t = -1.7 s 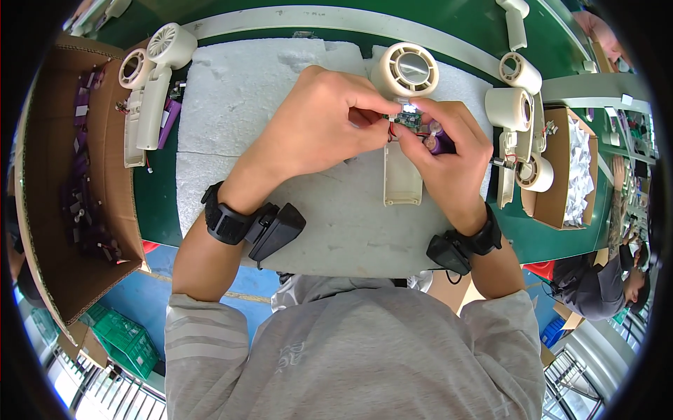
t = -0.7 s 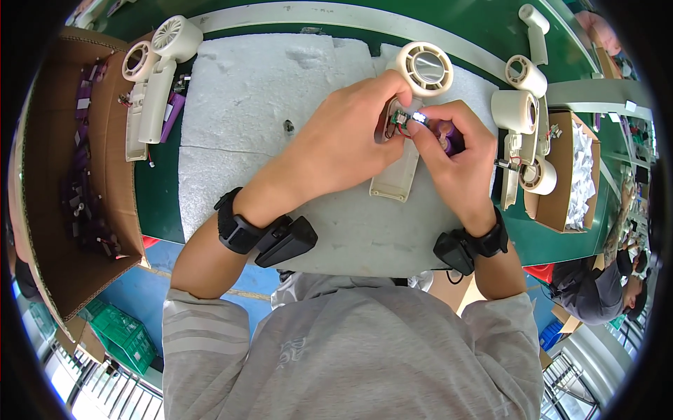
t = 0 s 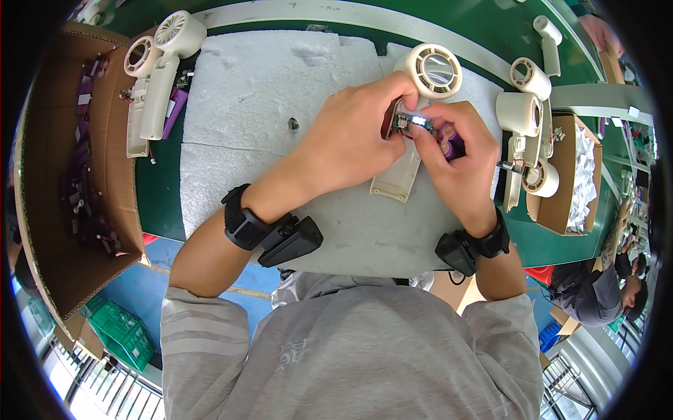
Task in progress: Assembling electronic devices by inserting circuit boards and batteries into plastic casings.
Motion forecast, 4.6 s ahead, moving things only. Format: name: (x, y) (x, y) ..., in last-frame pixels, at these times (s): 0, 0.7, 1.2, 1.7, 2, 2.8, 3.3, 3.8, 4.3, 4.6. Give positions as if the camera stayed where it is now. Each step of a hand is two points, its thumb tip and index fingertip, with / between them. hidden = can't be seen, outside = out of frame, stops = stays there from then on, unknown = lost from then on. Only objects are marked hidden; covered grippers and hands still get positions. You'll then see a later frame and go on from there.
cream handheld fan casing: (415, 110) (416, 109) (416, 111) (413, 114) (393, 82) (385, 79) (387, 81) (387, 79) (370, 77) (375, 80)
purple battery pack: (450, 142) (451, 140) (453, 142) (452, 148) (447, 128) (420, 117) (421, 119) (421, 114) (408, 111) (418, 124)
small green circuit board: (412, 123) (411, 121) (415, 121) (416, 133) (391, 90) (381, 93) (385, 93) (382, 88) (366, 84) (370, 90)
left hand: (399, 138)/(404, 110) (401, 136)/(406, 110) (397, 130)/(413, 108) (395, 125)/(420, 120) (376, 101)/(405, 87) (365, 102)/(392, 85) (366, 103)/(392, 87) (367, 100)/(391, 82) (355, 96)/(374, 75) (357, 100)/(377, 80)
right hand: (417, 127)/(423, 113) (419, 125)/(426, 115) (418, 126)/(427, 115) (415, 154)/(427, 129) (433, 139)/(435, 102) (437, 132)/(442, 129) (440, 133)/(446, 134) (446, 126)/(452, 127) (434, 126)/(438, 125) (591, 176)/(602, 164)

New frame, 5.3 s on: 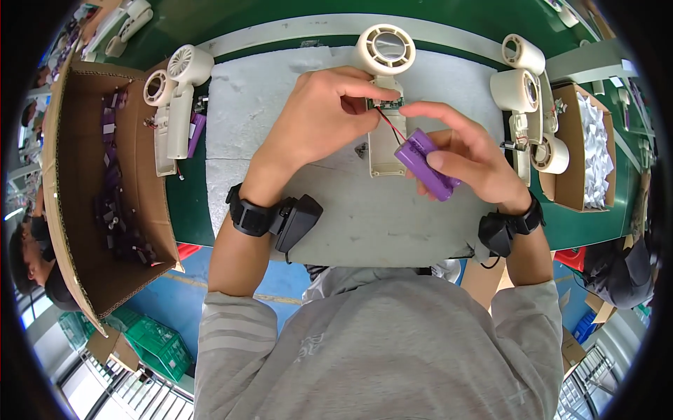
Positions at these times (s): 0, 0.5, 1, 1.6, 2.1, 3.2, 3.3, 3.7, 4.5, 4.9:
cream handheld fan casing: (386, 92) (386, 96) (386, 97) (385, 99) (385, 98) (386, 97) (385, 99) (397, 79) outside outside
purple battery pack: (427, 164) (414, 174) (393, 166) (395, 150) (393, 145) (394, 141) (392, 145) (400, 123) outside outside
small green circuit board: (386, 103) (389, 109) (396, 109) (396, 110) (394, 110) (391, 104) (392, 107) (400, 86) hidden hidden
cream handheld fan casing: (516, 121) (516, 121) (516, 121) (516, 121) (516, 121) (516, 121) (516, 121) (516, 121) (468, 116) (421, 119)
small green circuit board: hidden hidden hidden hidden hidden hidden hidden hidden (471, 140) (410, 109)
left hand: (372, 116)/(392, 95) (380, 119)/(396, 98) (386, 116)/(399, 99) (383, 114)/(396, 100) (384, 113)/(399, 99) (387, 140)/(400, 101) (387, 140)/(402, 101) (390, 116)/(398, 74) (410, 113)/(404, 98) (420, 128)/(408, 107)
right hand: (428, 179)/(400, 119) (420, 213)/(397, 133) (401, 192)/(387, 139) (408, 181)/(394, 136) (407, 181)/(397, 138) (405, 173)/(396, 112) (406, 176)/(397, 119) (412, 140)/(411, 89) (465, 79)/(465, 53) (423, 54)/(436, 42)

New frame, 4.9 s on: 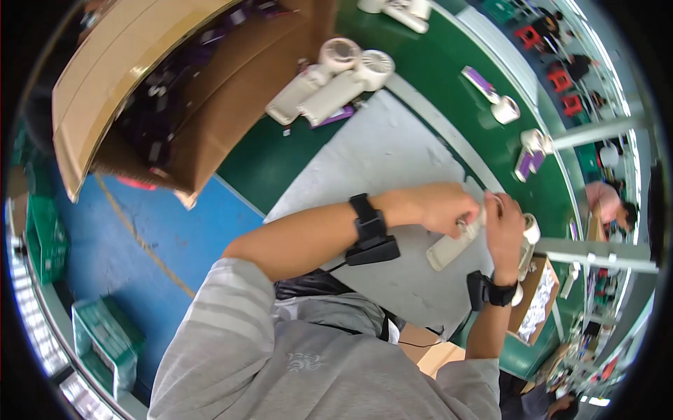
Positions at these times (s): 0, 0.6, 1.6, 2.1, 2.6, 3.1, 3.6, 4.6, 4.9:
cream handheld fan casing: (465, 233) (457, 245) (470, 229) stops
purple battery pack: hidden hidden (507, 298) (490, 266) (470, 263) (471, 260) (478, 268) (469, 261) (468, 262)
small green circuit board: (463, 224) hidden (459, 218) (450, 228) (450, 231) (458, 235) (453, 228) (463, 224) (461, 226)
left hand: (462, 238)/(461, 221) (455, 217)/(463, 207) (452, 221)/(463, 221) (443, 231)/(452, 232) (441, 235)/(455, 236) (451, 240)/(461, 241) (450, 241)/(454, 237) (454, 235)/(470, 225) (453, 234)/(469, 224)
right hand: (488, 199)/(495, 196) (234, 182)/(212, 146) (521, 252)/(509, 258) (467, 251)/(482, 239) (453, 249)/(472, 228) (452, 247)/(474, 223) (463, 250)/(477, 238) (455, 245)/(457, 242) (455, 246)/(456, 246)

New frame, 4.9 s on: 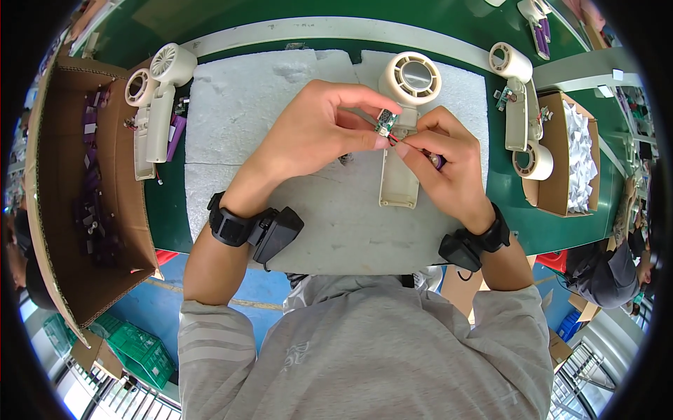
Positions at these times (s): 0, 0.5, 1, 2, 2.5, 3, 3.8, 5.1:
purple battery pack: (435, 159) (435, 150) (439, 147) (452, 149) (450, 150) (449, 151) (445, 145) (430, 145)
small green circuit board: (386, 123) (400, 127) (406, 126) (406, 137) (409, 131) (410, 133) (396, 124) (398, 124)
left hand: (380, 141)/(398, 112) (382, 139)/(410, 110) (381, 137)/(390, 118) (389, 147)/(407, 119) (388, 138)/(406, 116) (390, 131)/(411, 116) (384, 136)/(408, 114) (381, 135)/(407, 117)
right hand: (403, 149)/(406, 148) (402, 142)/(416, 109) (403, 137)/(413, 108) (417, 145)/(419, 126) (418, 138)/(420, 120) (418, 136)/(424, 120) (441, 160)/(432, 127) (450, 158)/(451, 152)

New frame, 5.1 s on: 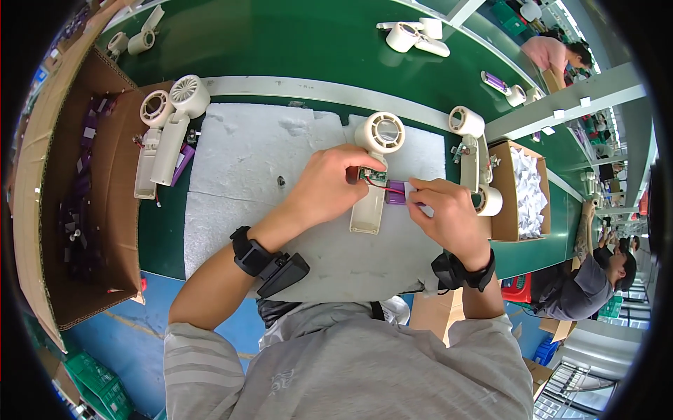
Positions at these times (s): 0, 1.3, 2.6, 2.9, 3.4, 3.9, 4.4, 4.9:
purple battery pack: (399, 192) (413, 193) (387, 229) (378, 226) (371, 216) (370, 211) (373, 206) (372, 204)
left hand: (360, 184)/(381, 170) (366, 182)/(387, 168) (365, 184)/(375, 168) (365, 182)/(374, 168) (365, 181)/(374, 168) (363, 180)/(375, 168) (360, 176)/(378, 164) (363, 205)/(373, 171)
right hand: (414, 202)/(416, 197) (540, 181)/(540, 178) (387, 253)/(375, 201) (380, 246)/(372, 205) (375, 244)/(375, 207) (377, 241)/(372, 204) (379, 235)/(377, 202) (375, 231)/(378, 207)

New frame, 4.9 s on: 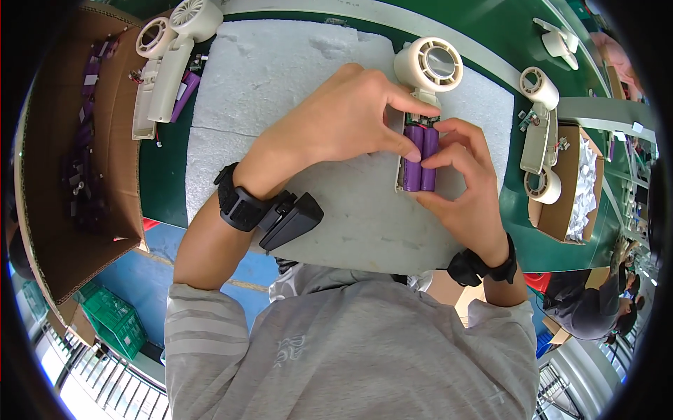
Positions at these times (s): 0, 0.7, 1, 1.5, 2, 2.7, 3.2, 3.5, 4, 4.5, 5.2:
cream handheld fan casing: (424, 108) (425, 106) (424, 112) (426, 105) (451, 73) outside stops
purple battery pack: (420, 159) (420, 154) (417, 158) (420, 154) (442, 112) (491, 11) (491, 11) (491, 11) (491, 11) (491, 11) hidden
small green circuit board: (422, 120) (423, 114) (424, 119) (426, 116) (449, 81) hidden hidden hidden hidden hidden hidden
cream handheld fan casing: hidden hidden hidden hidden outside outside outside (393, 102) (377, 123) (404, 118) (353, 142)
left hand: (409, 159)/(428, 118) (409, 150)/(427, 114) (409, 153)/(438, 115) (408, 150)/(429, 112) (422, 120)/(440, 77) (392, 12)/outside outside (433, 31)/(433, 28) (415, 73)/(413, 29) (425, 41)/(399, 10) (410, 111)/(420, 84)
right hand: (417, 190)/(427, 164) (422, 193)/(432, 173) (423, 188)/(432, 143) (423, 188)/(426, 131) (442, 140)/(455, 93) outside (416, 6)/outside (467, 81)/(462, 76) (193, 196)/(194, 163) (126, 189)/(117, 181) unknown

